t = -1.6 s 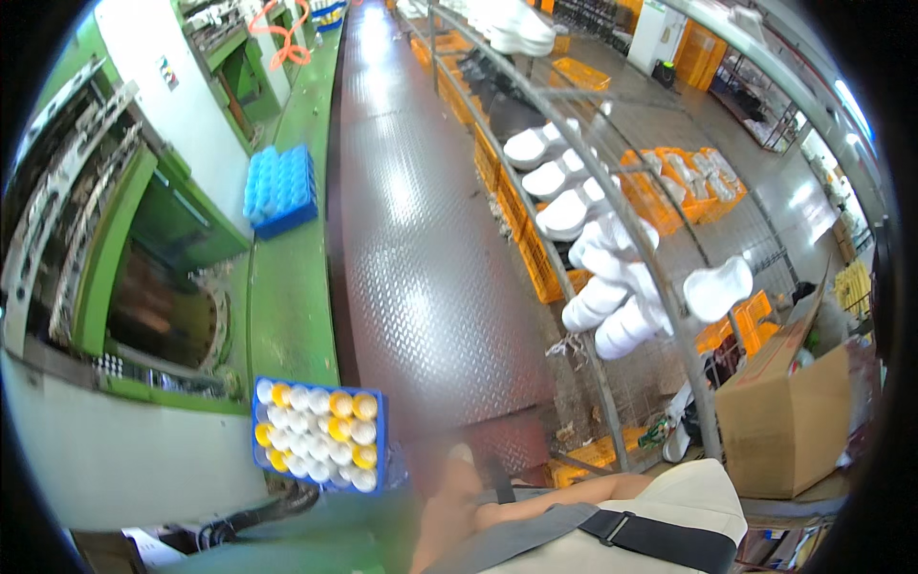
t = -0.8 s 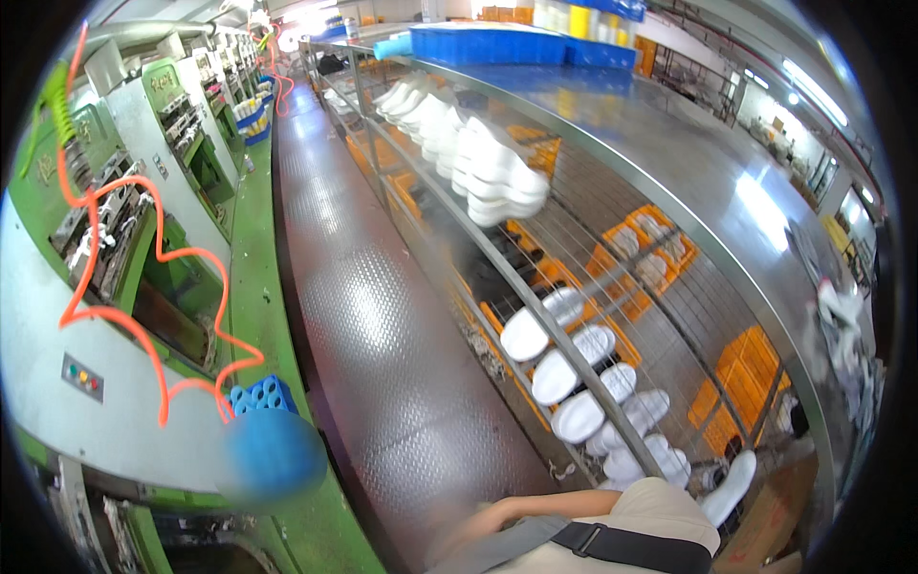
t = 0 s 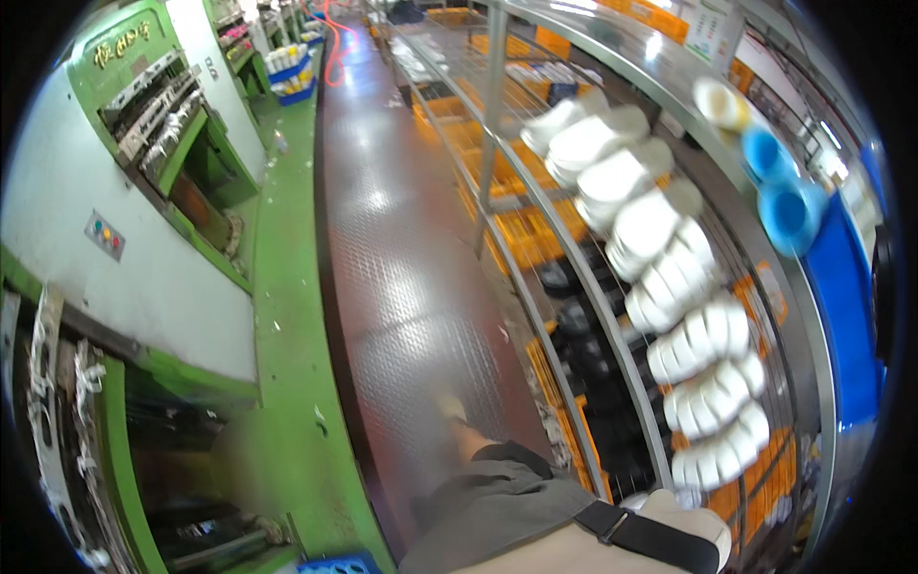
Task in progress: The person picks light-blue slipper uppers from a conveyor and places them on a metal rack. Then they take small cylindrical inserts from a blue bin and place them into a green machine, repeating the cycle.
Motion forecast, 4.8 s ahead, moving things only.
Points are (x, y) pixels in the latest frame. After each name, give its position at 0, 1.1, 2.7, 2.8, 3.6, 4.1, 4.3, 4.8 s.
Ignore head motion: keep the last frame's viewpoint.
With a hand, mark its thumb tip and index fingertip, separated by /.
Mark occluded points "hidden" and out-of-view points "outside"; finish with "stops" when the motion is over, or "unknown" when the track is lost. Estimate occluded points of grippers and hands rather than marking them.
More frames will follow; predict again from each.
left hand: (406, 514)/(408, 516) (361, 49)/(356, 45) (353, 6)/(355, 6) (353, 5)/(355, 5) (335, 10)/(331, 11) (335, 25)/(334, 27) (330, 30)/(330, 31) (345, 6)/(345, 6)
right hand: (590, 500)/(595, 498) (419, 100)/(420, 102) (371, 23)/(372, 25) (373, 24)/(374, 26) (359, 11)/(359, 13) (356, 7)/(357, 8) stops

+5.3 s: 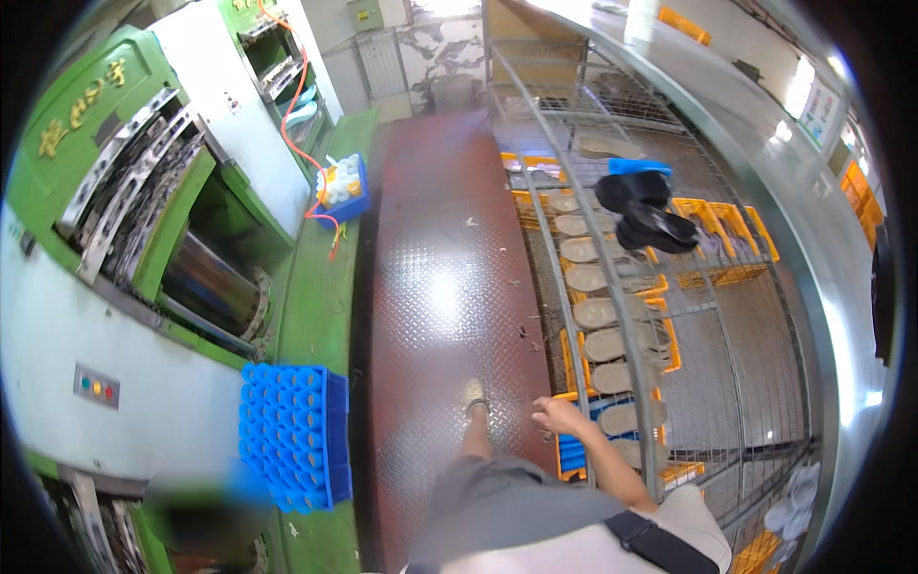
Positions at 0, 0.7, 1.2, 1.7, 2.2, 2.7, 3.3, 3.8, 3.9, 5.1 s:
light-blue slipper sole: (300, 115) (300, 115) (300, 115) (300, 115) (303, 104) (368, 74) (468, 47) (508, 26) (507, 25) (480, 18)
light-blue slipper sole: (304, 98) (304, 98) (304, 98) (304, 98) (307, 96) (315, 91) (439, 66) (523, 43) stops
left hand: (386, 548)/(384, 556) (417, 175)/(415, 179) (342, 147)/(347, 155) (315, 127)/(318, 133) (316, 105)/(319, 112) (389, 79)/(388, 82) (461, 51)/(471, 56) (495, 36)/(502, 38) (494, 33)/(501, 36) (462, 29)/(470, 33)
right hand: (534, 417)/(536, 406) (475, 166)/(479, 167) (421, 110)/(423, 112) (375, 89)/(376, 92) (318, 98)/(320, 104) (325, 93)/(324, 98) (415, 74)/(418, 80) (512, 54)/(515, 59) (510, 53)/(513, 59) (449, 26)/(450, 26)

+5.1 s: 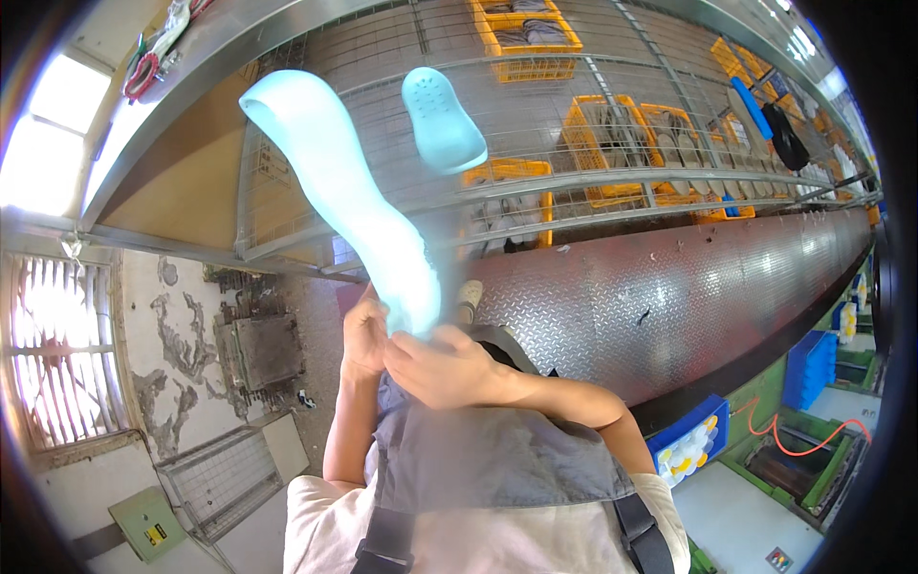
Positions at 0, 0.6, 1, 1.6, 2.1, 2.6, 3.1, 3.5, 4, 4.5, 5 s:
light-blue slipper sole: (349, 201) (346, 174) (401, 146) (377, 160) (281, 172) (260, 185) stops
light-blue slipper sole: (442, 122) (442, 122) (413, 98) (398, 83) (447, 119) (318, 157) hidden hidden hidden hidden hidden
light-blue slipper sole: outside outside outside outside outside outside outside outside outside (637, 566) (621, 555)
left hand: (376, 307)/(395, 271) (317, 259)/(300, 246) (320, 249)/(300, 228) (327, 250)/(301, 225) (275, 229)/(276, 225) (252, 230)/(247, 230) (444, 268)/(457, 259) (536, 353)/(548, 347) (532, 436)/(540, 428) (590, 520)/(593, 513) (597, 536)/(597, 523)
right hand: (406, 366)/(402, 360) (427, 165)/(438, 169) (455, 136)/(430, 128) (455, 142)/(442, 132) (465, 146)/(479, 154) (338, 211)/(351, 204) (543, 347)/(543, 343) (551, 537)/(547, 539) outside (600, 559)/(611, 564) outside

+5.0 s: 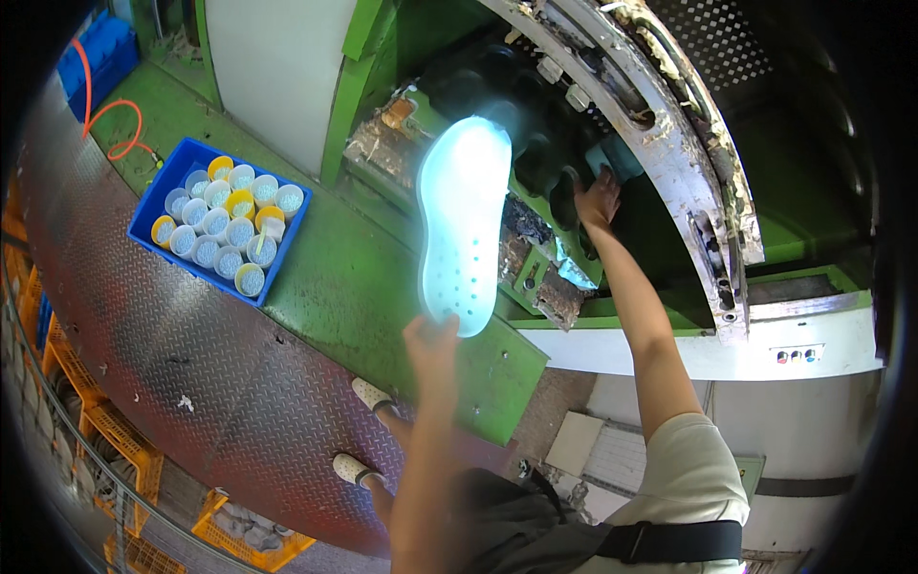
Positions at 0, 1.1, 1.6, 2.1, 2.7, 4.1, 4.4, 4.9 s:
light-blue slipper sole: (462, 222) outside outside outside outside hidden hidden hidden
left hand: (455, 321)/(429, 317) outside outside outside outside unknown

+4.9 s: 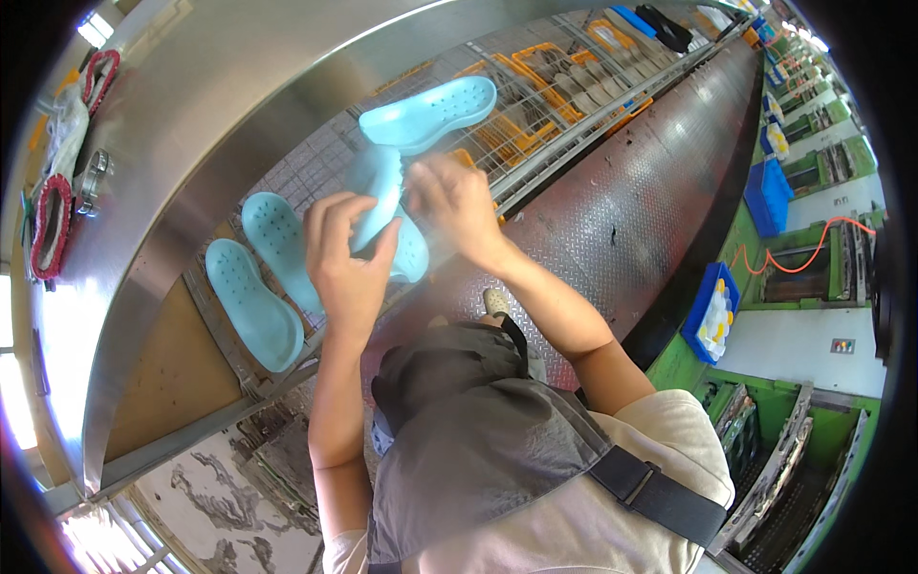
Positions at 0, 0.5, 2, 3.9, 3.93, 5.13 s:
light-blue slipper sole: (384, 212) (385, 225) (341, 238) (519, 262) (521, 264) (590, 234)
left hand: (389, 228)/(370, 206) (392, 230)/(379, 208) (248, 236)/(241, 201) (326, 208)/(322, 209) (335, 206)/(330, 203) (351, 195)/(342, 162)
right hand: (409, 168)/(413, 186) (410, 156)/(430, 169) (463, 243)/(454, 248) (630, 215)/(578, 224) (634, 217)/(582, 224) (603, 313)/(644, 284)

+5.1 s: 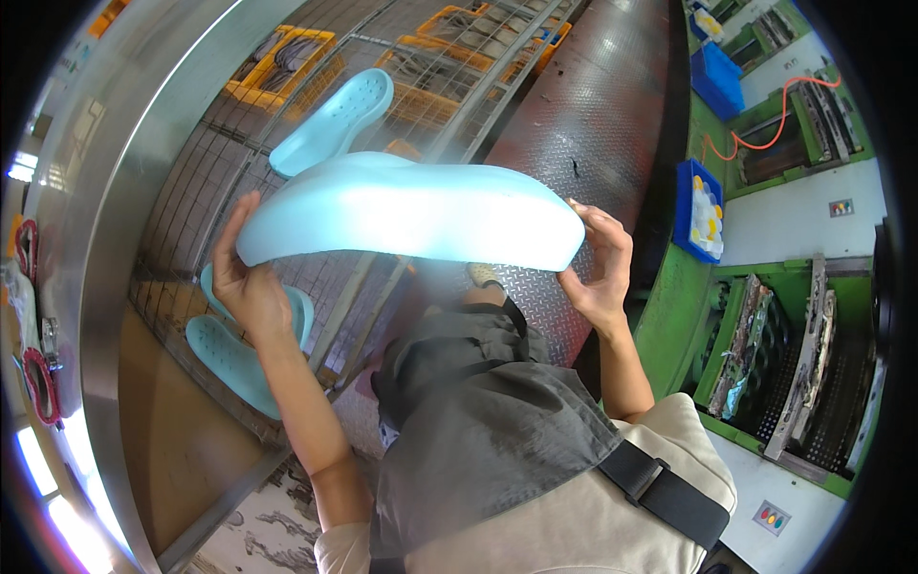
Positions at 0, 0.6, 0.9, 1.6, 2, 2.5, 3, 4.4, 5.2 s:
light-blue slipper sole: (410, 212) (344, 262) (356, 266) (270, 223) (274, 222) (269, 243) stops
light-blue slipper sole: (331, 123) (331, 123) (331, 123) (331, 123) (331, 123) (359, 155) (350, 192) (426, 255) (366, 224)
left hand: (260, 245)/(237, 220) (303, 248)/(269, 195) (313, 248)/(262, 213) (204, 225)/(189, 224) (342, 237)/(319, 222) (324, 286)/(305, 271) (387, 245)/(390, 245) (410, 348)/(393, 321) (389, 286)/(384, 280)
right hand: (555, 261)/(584, 217) (525, 472)/(532, 462) outside (562, 451)/(601, 511) (381, 130)/(368, 114) (369, 171)/(359, 164) (404, 210)/(407, 192) (466, 106)/(443, 102) (423, 272)/(419, 230)

